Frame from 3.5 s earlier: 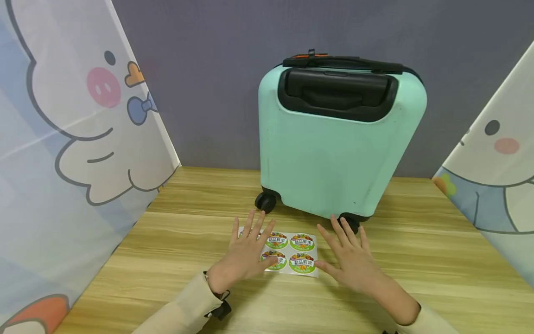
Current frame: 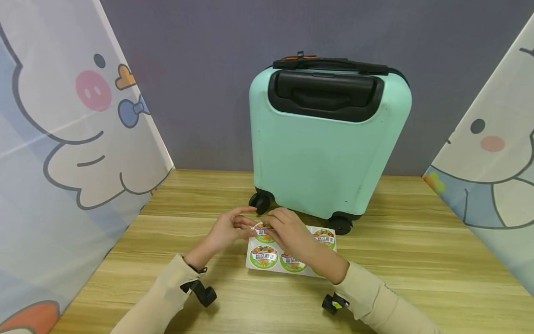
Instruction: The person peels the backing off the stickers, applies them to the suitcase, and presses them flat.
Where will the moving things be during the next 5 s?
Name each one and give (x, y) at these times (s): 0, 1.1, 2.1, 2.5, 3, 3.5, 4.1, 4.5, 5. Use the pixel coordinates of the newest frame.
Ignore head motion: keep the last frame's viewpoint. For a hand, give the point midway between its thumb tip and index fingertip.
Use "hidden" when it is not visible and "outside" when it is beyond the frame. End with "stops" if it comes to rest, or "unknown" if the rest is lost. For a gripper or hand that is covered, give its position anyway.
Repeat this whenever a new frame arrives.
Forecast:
right hand: (262, 230) (263, 232) (266, 234) (267, 233) (268, 231) (269, 231) (270, 230) stops

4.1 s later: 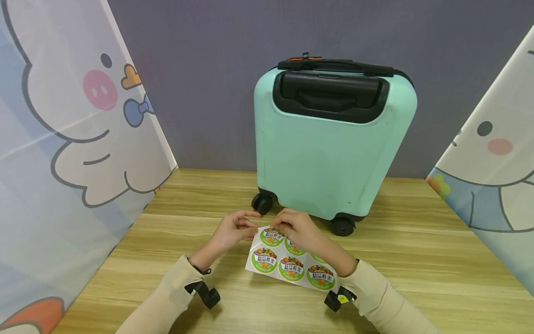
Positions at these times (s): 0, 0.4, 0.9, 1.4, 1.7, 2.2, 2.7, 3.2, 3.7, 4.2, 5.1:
white sticker backing sheet: (295, 257) (293, 254) (292, 254) (290, 256) (287, 257) (284, 257) stops
oval fruit sticker with green border: (272, 237) (275, 237) (277, 238) (280, 239) (282, 240) (284, 241) (284, 245) (285, 249) (287, 246) (287, 245) (285, 233)
oval fruit sticker with green border: (295, 246) (294, 245) (293, 245) (293, 247) (292, 248) hidden hidden hidden hidden hidden (283, 249)
left hand: (257, 226) (254, 226) (252, 226) (250, 228) (247, 230) (245, 235) (246, 236) (262, 242) (273, 248) (274, 248) (272, 238)
right hand: (273, 230) (275, 231) (277, 231) (280, 231) (281, 231) (284, 232) (286, 237) (287, 241) (288, 238) (288, 237) (291, 224)

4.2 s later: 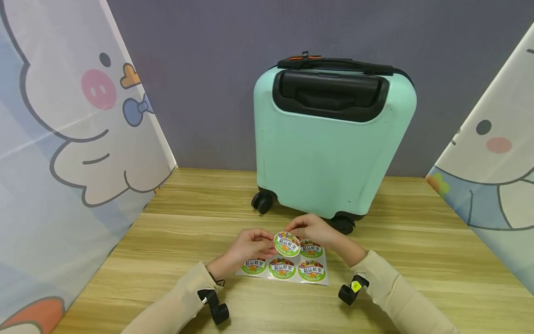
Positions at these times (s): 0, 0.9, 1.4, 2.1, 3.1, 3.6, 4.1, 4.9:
oval fruit sticker with green border: (287, 244) (285, 233) (284, 220) (283, 202) (285, 176) (286, 166) (285, 154) (281, 141)
left hand: (274, 247) (272, 237) (269, 225) (269, 207) (270, 182) (271, 172) (271, 162) (267, 148)
right hand: (288, 236) (290, 223) (292, 210) (296, 192) (299, 165) (299, 154) (298, 141) (291, 134)

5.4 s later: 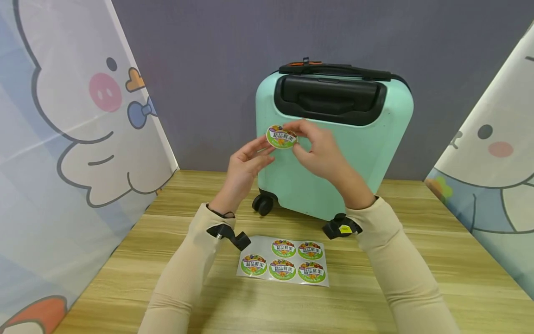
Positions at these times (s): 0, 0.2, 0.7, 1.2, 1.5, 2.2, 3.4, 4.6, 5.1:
left hand: (267, 144) (267, 142) (268, 141) (268, 140) (267, 140) (266, 140) (265, 143) (265, 127) (262, 143)
right hand: (289, 134) (288, 135) (284, 137) (286, 141) (288, 143) (288, 143) (293, 135) (292, 134) (294, 147)

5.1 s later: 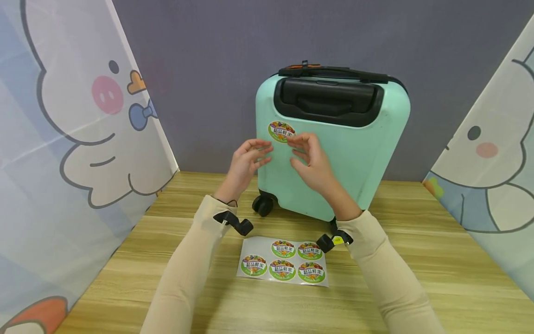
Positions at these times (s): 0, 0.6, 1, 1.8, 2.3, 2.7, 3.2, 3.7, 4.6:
left hand: (262, 144) (263, 169) (266, 184) (270, 214) (270, 229) (272, 240) (270, 244) (265, 245) (268, 236)
right hand: (294, 148) (288, 169) (287, 187) (285, 217) (284, 233) (284, 241) (285, 247) (283, 249) (277, 250)

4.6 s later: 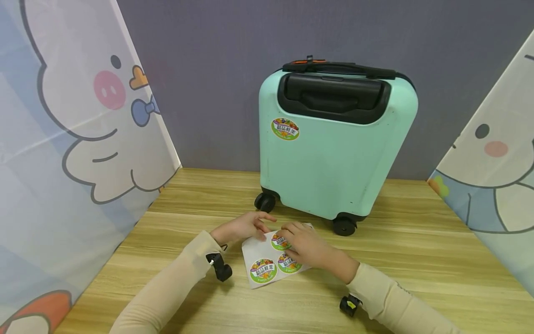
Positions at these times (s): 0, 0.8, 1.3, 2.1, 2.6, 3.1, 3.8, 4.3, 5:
oval fruit sticker with green border: (282, 241) (285, 243) (286, 241) (287, 242) (288, 245) (289, 247) (289, 247) (289, 246) (293, 246)
right hand: (280, 248) (279, 246) (280, 244) (283, 241) (285, 243) (285, 245) (288, 244) (288, 242) (291, 240)

